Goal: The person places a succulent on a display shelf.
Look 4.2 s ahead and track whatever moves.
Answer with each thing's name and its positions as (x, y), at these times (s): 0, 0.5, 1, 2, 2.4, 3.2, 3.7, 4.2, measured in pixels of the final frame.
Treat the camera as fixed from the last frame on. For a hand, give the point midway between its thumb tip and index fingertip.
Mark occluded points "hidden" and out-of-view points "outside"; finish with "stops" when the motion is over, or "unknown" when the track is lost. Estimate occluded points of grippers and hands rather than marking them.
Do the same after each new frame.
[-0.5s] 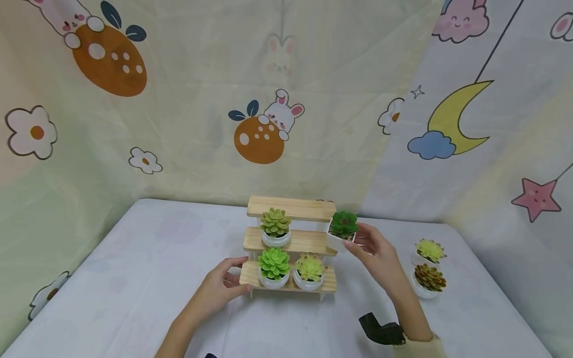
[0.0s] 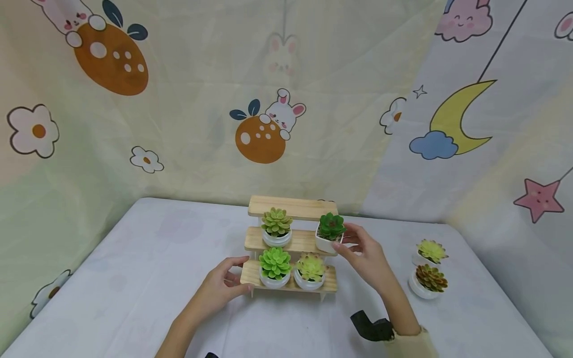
dark green succulent in square white pot: (329, 232) (319, 230) (314, 230) stops
right hand: (339, 235) (328, 232) (322, 230) (320, 231) (320, 231) (321, 231) (343, 234) (386, 242)

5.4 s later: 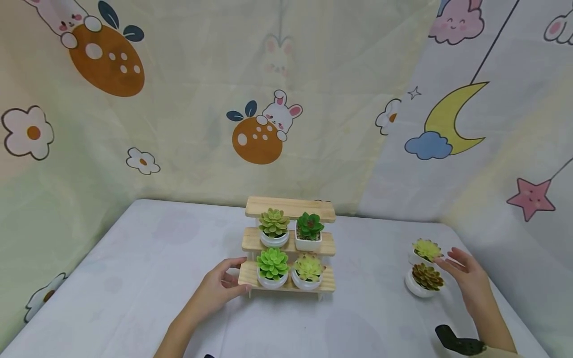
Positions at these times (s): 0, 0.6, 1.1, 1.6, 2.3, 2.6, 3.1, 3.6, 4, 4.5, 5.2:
pale yellow-green succulent in square white pot: (425, 253) (425, 253) (425, 253) (425, 254) (424, 255) (429, 252) (426, 244) (411, 229) (389, 220) (358, 208) (314, 194)

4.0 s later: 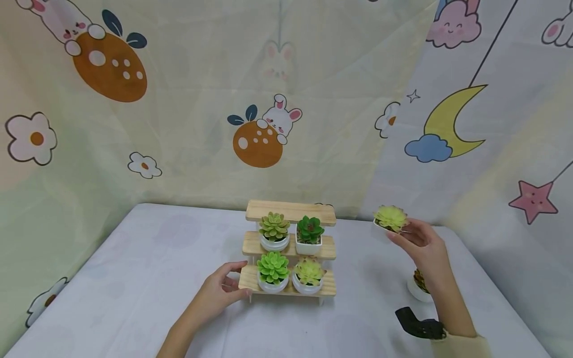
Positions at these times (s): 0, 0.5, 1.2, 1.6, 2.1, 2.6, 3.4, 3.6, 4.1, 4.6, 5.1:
pale yellow-green succulent in square white pot: (389, 222) (357, 210) (314, 196) (290, 194) (278, 195) stops
right hand: (401, 227) (367, 215) (322, 198) (298, 195) (286, 195) (286, 197) (285, 197) (286, 197) (292, 195) (326, 202) (366, 227)

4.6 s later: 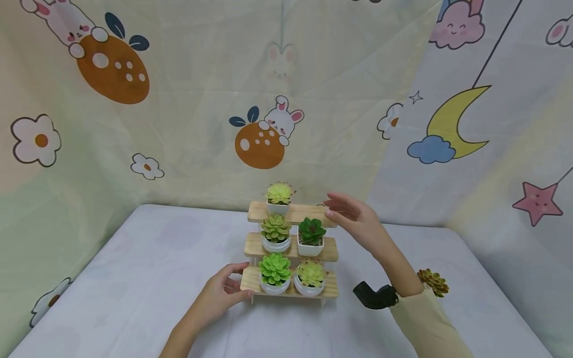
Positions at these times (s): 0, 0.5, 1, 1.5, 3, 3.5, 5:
reddish-brown succulent in round white pot: (432, 284) (432, 284) (432, 284) (432, 284) (428, 287) (428, 286) (404, 247)
right hand: (328, 204) (368, 228) (415, 244) (440, 264) (438, 292) (437, 290) (409, 252)

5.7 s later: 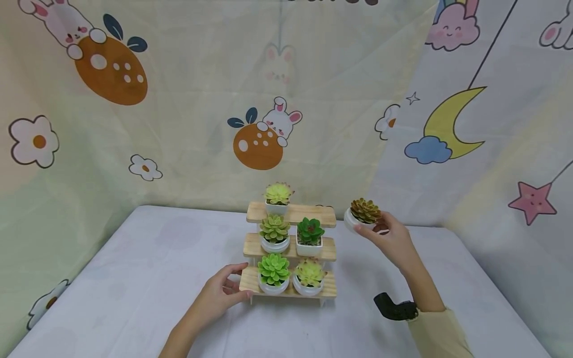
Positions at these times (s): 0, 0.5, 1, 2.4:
reddish-brown succulent in round white pot: (362, 215) (337, 205) (323, 199) (311, 201)
right hand: (367, 220) (341, 211) (327, 205) (315, 209)

